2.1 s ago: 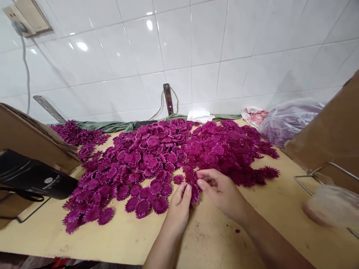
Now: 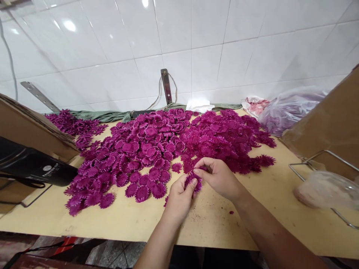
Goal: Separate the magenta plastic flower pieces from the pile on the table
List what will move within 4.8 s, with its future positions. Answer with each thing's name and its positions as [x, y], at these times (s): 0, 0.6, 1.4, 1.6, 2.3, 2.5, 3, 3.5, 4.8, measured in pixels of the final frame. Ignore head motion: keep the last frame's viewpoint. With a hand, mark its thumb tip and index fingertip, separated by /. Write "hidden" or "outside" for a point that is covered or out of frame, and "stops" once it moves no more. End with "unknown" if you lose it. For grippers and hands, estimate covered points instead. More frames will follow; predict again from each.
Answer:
stack of magenta plastic flower pieces: [195, 183] [189, 179] [192, 181] [194, 187] [192, 177] [187, 180] [188, 179] [193, 188] [192, 186]
left hand: [202, 175]/[196, 186] [195, 171]/[192, 181] [199, 175]/[197, 180] [195, 173]/[193, 188] [198, 174]/[197, 177] [194, 172]/[191, 185] [192, 177]/[194, 179] [195, 176]/[194, 189] [197, 181]/[198, 183]
right hand: [192, 172]/[192, 175] [188, 186]/[184, 179] [192, 183]/[189, 178] [193, 182]/[191, 182] [203, 158]/[201, 146] [188, 180]/[185, 175] [215, 148]/[213, 136] [192, 180]/[190, 183] [212, 146]/[209, 143]

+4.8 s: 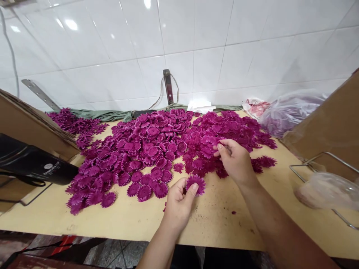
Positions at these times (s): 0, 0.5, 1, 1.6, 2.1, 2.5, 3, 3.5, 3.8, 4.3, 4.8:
stack of magenta plastic flower pieces: [195, 185] [198, 181] [196, 184] [192, 185] [188, 186] [194, 179] [201, 176] [196, 176] [193, 187] [190, 186] [193, 189]
left hand: [200, 180]/[200, 183] [200, 177]/[200, 186] [200, 185]/[199, 187] [196, 183]/[193, 176] [191, 180]/[189, 187] [200, 177]/[199, 170] [202, 176]/[196, 185] [198, 176]/[197, 181] [194, 174]/[191, 189] [195, 181]/[196, 180] [198, 176]/[195, 189]
right hand: [214, 146]/[211, 143] [200, 171]/[200, 174] [220, 150]/[219, 139] [214, 157]/[220, 138] [215, 151]/[218, 131] [198, 180]/[196, 174] [202, 168]/[199, 172] [205, 167]/[203, 156] [194, 184]/[195, 186] [233, 149]/[233, 148] [197, 186]/[195, 185]

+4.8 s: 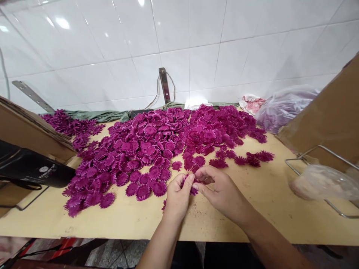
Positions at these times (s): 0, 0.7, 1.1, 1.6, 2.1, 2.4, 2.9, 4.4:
stack of magenta plastic flower pieces: [192, 186] [180, 174] [150, 173] [178, 178] [192, 183] [198, 177] [200, 184] [206, 185]
left hand: [196, 173]/[193, 186] [185, 168]/[183, 167] [156, 168]/[150, 170] [184, 175]/[182, 178] [197, 176]/[194, 188] [204, 181]/[200, 187] [207, 178]/[199, 191] [209, 183]/[207, 192]
right hand: [195, 184]/[193, 183] [216, 160]/[214, 148] [172, 217]/[170, 217] [205, 170]/[199, 165] [191, 188]/[189, 184] [207, 170]/[202, 175] [210, 168]/[205, 165] [201, 185]/[204, 186]

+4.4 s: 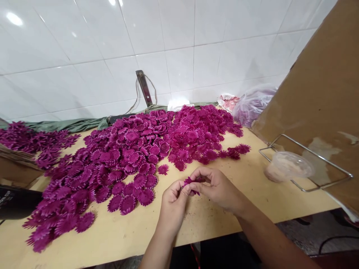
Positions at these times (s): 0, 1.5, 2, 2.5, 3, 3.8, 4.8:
stack of magenta plastic flower pieces: [191, 185] [205, 186] [197, 182] [181, 170] [189, 176] [188, 176] [176, 152]
left hand: [193, 183]/[193, 192] [203, 183]/[201, 183] [192, 173]/[188, 179] [179, 163]/[182, 167] [200, 168]/[198, 177] [192, 171]/[191, 179] [172, 151]/[172, 154]
right hand: [186, 186]/[189, 187] [199, 173]/[202, 172] [195, 186]/[197, 179] [212, 155]/[218, 139] [192, 177]/[188, 175] [217, 148]/[216, 148] [203, 169]/[199, 165]

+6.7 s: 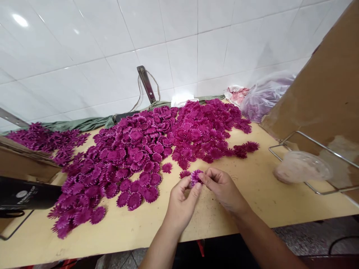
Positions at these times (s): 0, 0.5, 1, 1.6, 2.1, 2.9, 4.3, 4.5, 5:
stack of magenta plastic flower pieces: [196, 178] [165, 167] [187, 173] [189, 176] [191, 180] [182, 167] [190, 176] [159, 164] [204, 180]
left hand: [202, 183]/[204, 179] [169, 165]/[168, 166] [194, 171]/[192, 174] [191, 180]/[195, 181] [194, 176]/[195, 181] [182, 166]/[180, 168] [185, 169]/[187, 172] [160, 161]/[161, 165] [201, 180]/[202, 185]
right hand: [198, 174]/[209, 184] [206, 167]/[208, 177] [187, 178]/[183, 171] [190, 174]/[195, 180] [191, 175]/[196, 181] [221, 146]/[228, 138] [192, 182]/[202, 191] [202, 181]/[206, 192] [193, 186]/[195, 184]

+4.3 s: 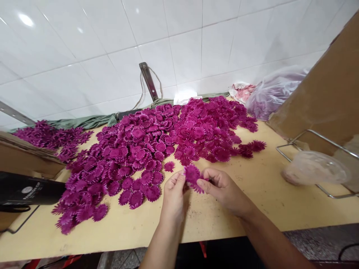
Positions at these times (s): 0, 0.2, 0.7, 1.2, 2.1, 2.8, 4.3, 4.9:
stack of magenta plastic flower pieces: [192, 176] [161, 162] [207, 180] [206, 178] [206, 177] [170, 165] [194, 174] [204, 179]
left hand: [188, 168]/[189, 171] [162, 160]/[163, 163] [205, 180]/[205, 185] [203, 179]/[206, 182] [203, 183]/[205, 175] [172, 163]/[172, 166] [199, 176]/[196, 179] [202, 184]/[208, 177]
right hand: [195, 182]/[205, 192] [205, 182]/[210, 192] [196, 186]/[198, 184] [210, 177]/[204, 166] [205, 179]/[212, 189] [189, 208]/[204, 224] [246, 165]/[242, 157] [317, 168]/[316, 161]

